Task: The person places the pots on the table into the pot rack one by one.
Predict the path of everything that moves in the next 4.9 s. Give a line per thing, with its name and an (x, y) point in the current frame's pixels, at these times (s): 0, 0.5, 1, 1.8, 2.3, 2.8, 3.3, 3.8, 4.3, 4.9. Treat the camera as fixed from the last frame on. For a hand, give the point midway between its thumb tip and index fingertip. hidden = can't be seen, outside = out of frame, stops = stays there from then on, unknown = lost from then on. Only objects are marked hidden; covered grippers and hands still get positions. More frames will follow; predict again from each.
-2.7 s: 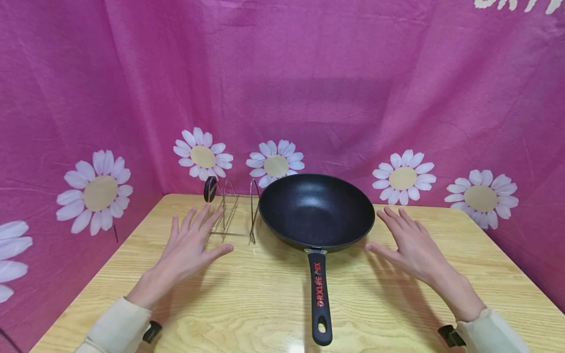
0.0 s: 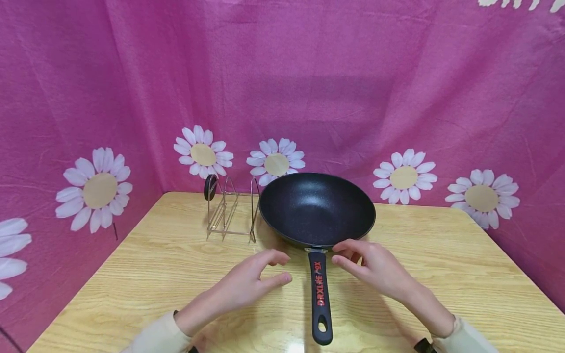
black wok with long handle: (318, 214) (318, 214) (318, 214) (318, 214) (317, 214) (317, 213) (317, 214) (317, 214) (316, 213) (315, 198)
left hand: (294, 263) (304, 273) (311, 280) (322, 292) (327, 300) (330, 301) (333, 305) (334, 309) (330, 309) (329, 308)
right hand: (334, 253) (330, 256) (327, 259) (323, 264) (321, 268) (319, 270) (318, 272) (315, 272) stops

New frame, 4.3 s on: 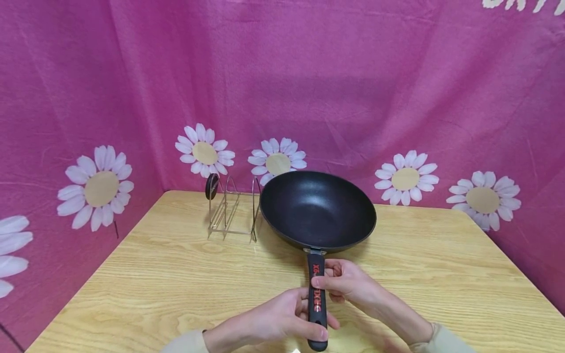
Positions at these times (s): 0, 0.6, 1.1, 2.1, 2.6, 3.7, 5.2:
black wok with long handle: (318, 214) (317, 199) (318, 177) (315, 150) (311, 134) (350, 119) (295, 125)
left hand: (333, 310) (331, 309) (329, 305) (318, 309) (315, 303) (301, 288) (284, 289)
right hand: (315, 273) (315, 272) (314, 263) (311, 258) (307, 254) (291, 246) (268, 246)

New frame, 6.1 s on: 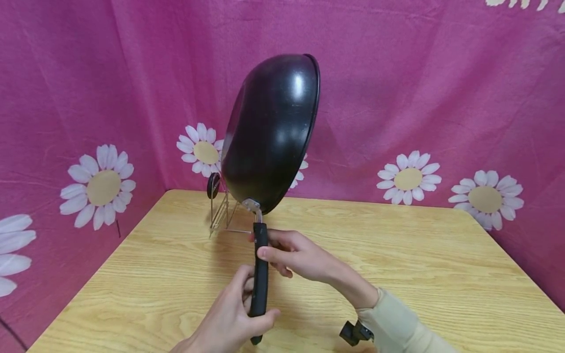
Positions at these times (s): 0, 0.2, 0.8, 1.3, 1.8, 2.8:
black wok with long handle: (270, 139) (263, 143) (253, 157) (256, 165) (261, 175) (264, 176)

